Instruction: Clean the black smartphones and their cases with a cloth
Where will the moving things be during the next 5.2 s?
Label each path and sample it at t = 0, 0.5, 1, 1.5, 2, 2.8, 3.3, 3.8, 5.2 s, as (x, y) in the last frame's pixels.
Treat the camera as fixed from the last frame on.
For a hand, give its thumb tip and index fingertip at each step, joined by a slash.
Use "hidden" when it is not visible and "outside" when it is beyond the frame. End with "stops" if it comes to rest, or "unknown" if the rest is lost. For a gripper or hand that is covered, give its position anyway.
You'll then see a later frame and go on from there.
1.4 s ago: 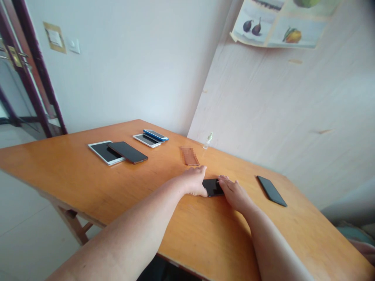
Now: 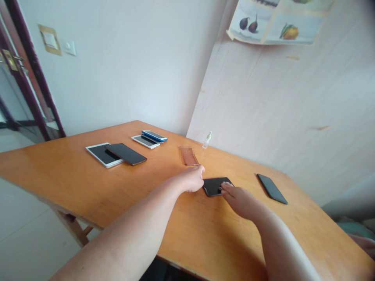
black smartphone with white sticker: (217, 186) (216, 186) (216, 186) (216, 185) (215, 186) (218, 184) (217, 183) (219, 183) (218, 178)
small white cleaning cloth: (224, 185) (227, 185) (228, 183) (223, 181) (224, 181) (213, 186) (216, 184) (238, 179) (234, 171)
left hand: (199, 182)/(204, 174) (199, 182)/(204, 174) (199, 181)/(204, 175) (199, 180)/(204, 176) (199, 177)/(204, 172) (201, 180)/(204, 177) (210, 197)/(205, 184) (211, 191)/(208, 177) (212, 179)/(206, 182)
right hand: (222, 192)/(217, 189) (225, 192)/(221, 190) (225, 187)/(220, 185) (222, 185)/(218, 181) (222, 183)/(219, 178) (216, 193)/(211, 188) (222, 194)/(217, 190) (238, 181)/(236, 185) (234, 171)/(229, 174)

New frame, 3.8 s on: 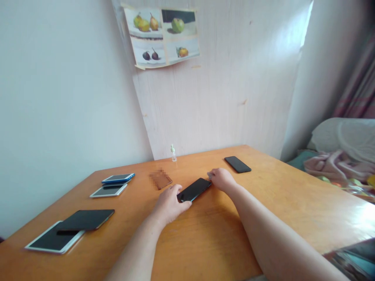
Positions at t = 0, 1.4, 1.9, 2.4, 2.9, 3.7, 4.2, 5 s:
black smartphone with white sticker: (194, 190) (191, 186) (192, 185) (192, 185) (194, 186) (188, 184) (190, 185) (188, 182)
small white cleaning cloth: (210, 175) (201, 171) (205, 170) (203, 171) (204, 172) (187, 177) (198, 174) (186, 180)
left hand: (190, 203)/(184, 190) (184, 191)/(182, 197) (185, 192)/(181, 199) (186, 192)/(183, 198) (188, 192)/(185, 198) (184, 188)/(183, 192) (184, 189)/(182, 194) (181, 186)/(181, 189)
right hand: (211, 177)/(211, 181) (201, 172)/(199, 177) (206, 168)/(205, 175) (202, 170)/(201, 176) (203, 174)/(200, 173) (192, 186)/(185, 185) (200, 183)/(192, 176) (194, 191)/(183, 184)

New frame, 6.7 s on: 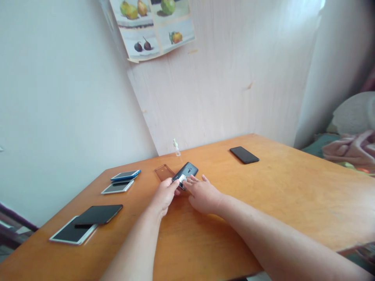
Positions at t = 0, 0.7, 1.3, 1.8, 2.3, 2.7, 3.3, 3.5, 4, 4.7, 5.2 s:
black smartphone with white sticker: (185, 175) (189, 176) (190, 174) (193, 177) (198, 182) (197, 184) (196, 185) (195, 184) (194, 184) (195, 187) (195, 187)
small white cleaning cloth: (185, 180) (189, 175) (181, 176) (203, 163) (209, 169) (208, 174) (207, 175) (194, 188) (194, 190) (204, 177) (207, 176)
left hand: (181, 180)/(181, 184) (181, 180)/(183, 185) (186, 184)/(186, 188) (186, 185)/(187, 190) (189, 197)/(191, 192) (192, 199)/(191, 185) (194, 199)/(186, 181) (194, 198)/(186, 181) (195, 198)/(186, 181) (196, 199)/(187, 185) (199, 199)/(186, 189)
right hand: (192, 197)/(182, 183) (195, 190)/(184, 177) (190, 187)/(180, 177) (206, 164)/(202, 165) (210, 166)/(210, 168) (210, 172)/(211, 174) (207, 176)/(210, 179) (199, 186)/(201, 189) (197, 187)/(200, 189) (204, 178)/(209, 179) (208, 174)/(210, 177)

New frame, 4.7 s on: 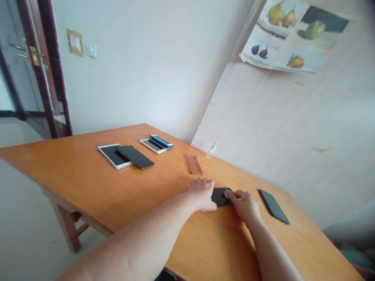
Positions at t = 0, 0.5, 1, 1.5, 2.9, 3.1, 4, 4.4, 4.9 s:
black smartphone with white sticker: (220, 197) (220, 196) (225, 191) (224, 210) (222, 241) (221, 245) (228, 254) (225, 249) (220, 245)
small white cleaning cloth: (227, 194) (229, 194) (234, 190) (250, 204) (250, 247) (247, 247) (260, 246) (252, 244) (213, 235)
left hand: (216, 207)/(212, 189) (219, 209)/(209, 191) (224, 204)/(217, 188) (208, 229)/(212, 197) (204, 250)/(207, 217) (206, 271)/(208, 219) (209, 245)/(211, 232) (204, 242)/(206, 236) (201, 239)/(204, 238)
right hand: (229, 195)/(229, 198) (232, 194)/(231, 197) (236, 190)/(236, 194) (253, 205)/(255, 214) (250, 245)/(251, 249) (248, 246)/(250, 247) (273, 250)/(263, 240) (259, 251)/(251, 240) (223, 238)/(216, 235)

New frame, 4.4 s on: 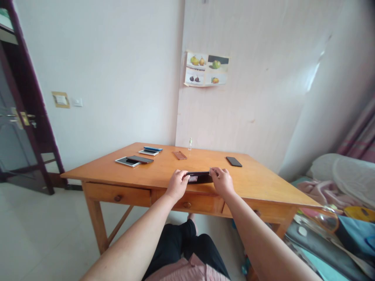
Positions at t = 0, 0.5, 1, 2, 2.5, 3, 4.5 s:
black smartphone with white sticker: (199, 178) (196, 177) (208, 177) (197, 177) stops
small white cleaning cloth: (211, 172) (192, 174) (197, 173) (207, 171) (207, 171) hidden hidden
right hand: (213, 172)/(211, 172) (195, 172)/(194, 175) (190, 173)/(189, 175) (201, 171)/(202, 168) (208, 168)/(206, 171) (197, 170)/(195, 171) unknown

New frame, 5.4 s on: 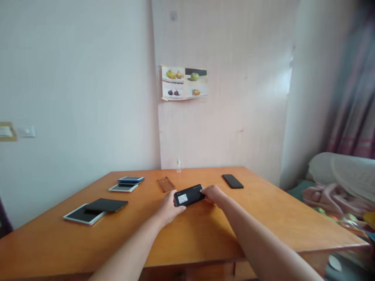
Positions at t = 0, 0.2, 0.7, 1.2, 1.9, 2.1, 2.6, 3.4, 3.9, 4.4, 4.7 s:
small white cleaning cloth: (203, 190) (198, 191) (198, 191) (197, 186) (183, 192) (191, 187) (190, 187) (191, 188) (195, 191) (196, 191) (183, 197)
right hand: (198, 192)/(199, 194) (197, 190)/(201, 197) (198, 192)/(199, 195) (199, 187)/(199, 188) (187, 197)/(183, 199) (193, 193)/(188, 190) (192, 197)/(186, 191) (194, 202)/(188, 193) (195, 204)/(191, 194) (197, 202)/(194, 191) (189, 207)/(183, 196)

